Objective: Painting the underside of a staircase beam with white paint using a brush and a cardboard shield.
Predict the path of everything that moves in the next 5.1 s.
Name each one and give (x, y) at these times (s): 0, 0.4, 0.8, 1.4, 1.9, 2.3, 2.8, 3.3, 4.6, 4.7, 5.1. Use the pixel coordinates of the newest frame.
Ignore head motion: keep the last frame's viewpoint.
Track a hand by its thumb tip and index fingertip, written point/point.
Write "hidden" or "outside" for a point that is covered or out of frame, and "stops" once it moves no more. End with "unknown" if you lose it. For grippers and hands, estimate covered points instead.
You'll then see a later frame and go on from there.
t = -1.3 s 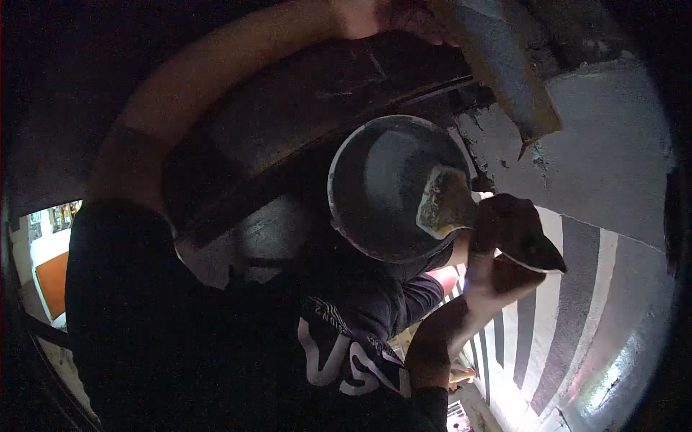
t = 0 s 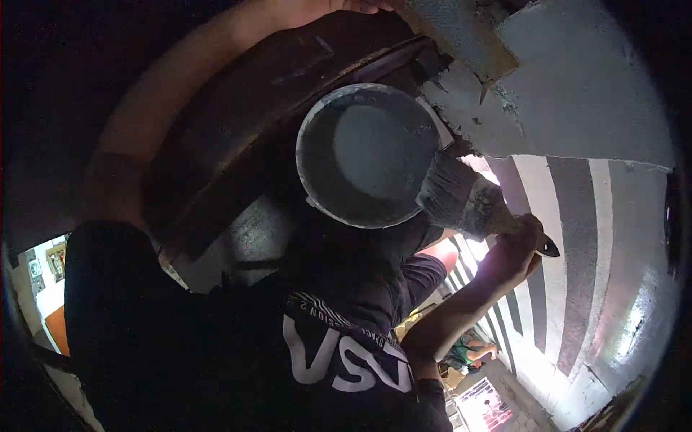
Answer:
wide paintbrush with yellow handle: (482, 208) (487, 212) (509, 211) (499, 203) (460, 226) (441, 249) (463, 263) (485, 215) (571, 219) (584, 221) (648, 205)
left hand: outside outside outside outside outside outside outside outside outside outside (283, 1)/outside
right hand: (529, 225)/(524, 220) (539, 233)/(532, 226) (560, 247)/(554, 233) (497, 256)/(516, 237) (469, 255)/(483, 250) (460, 281)/(471, 274) (495, 315)/(498, 290) (519, 241)/(504, 228) (561, 267)/(561, 240) (572, 263)/(575, 243) (642, 236)/(645, 235)

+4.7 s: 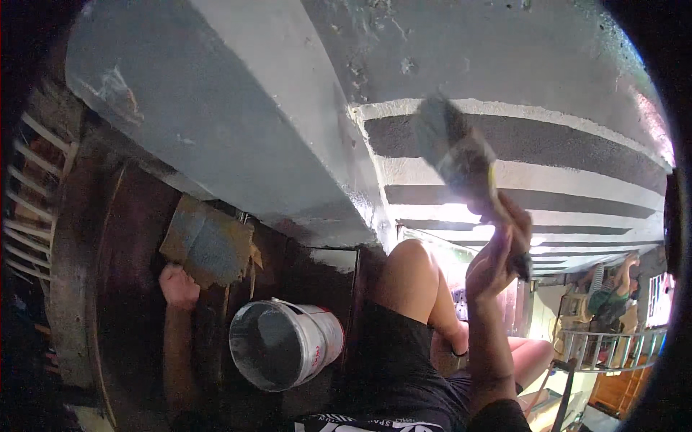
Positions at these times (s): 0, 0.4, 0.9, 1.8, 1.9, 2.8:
wide paintbrush with yellow handle: (471, 173) (428, 54) (391, 52) (385, 55) (385, 58) (395, 40)
left hand: (173, 269)/(176, 272) (197, 274)/(194, 273) (193, 275)/(191, 279) (195, 271)/(193, 279) stops
right hand: (507, 227)/(501, 195) (476, 86)/(487, 65) (412, 79)/(423, 62) (403, 69)/(415, 53) (404, 66)/(416, 53) (418, 35)/(434, 30)

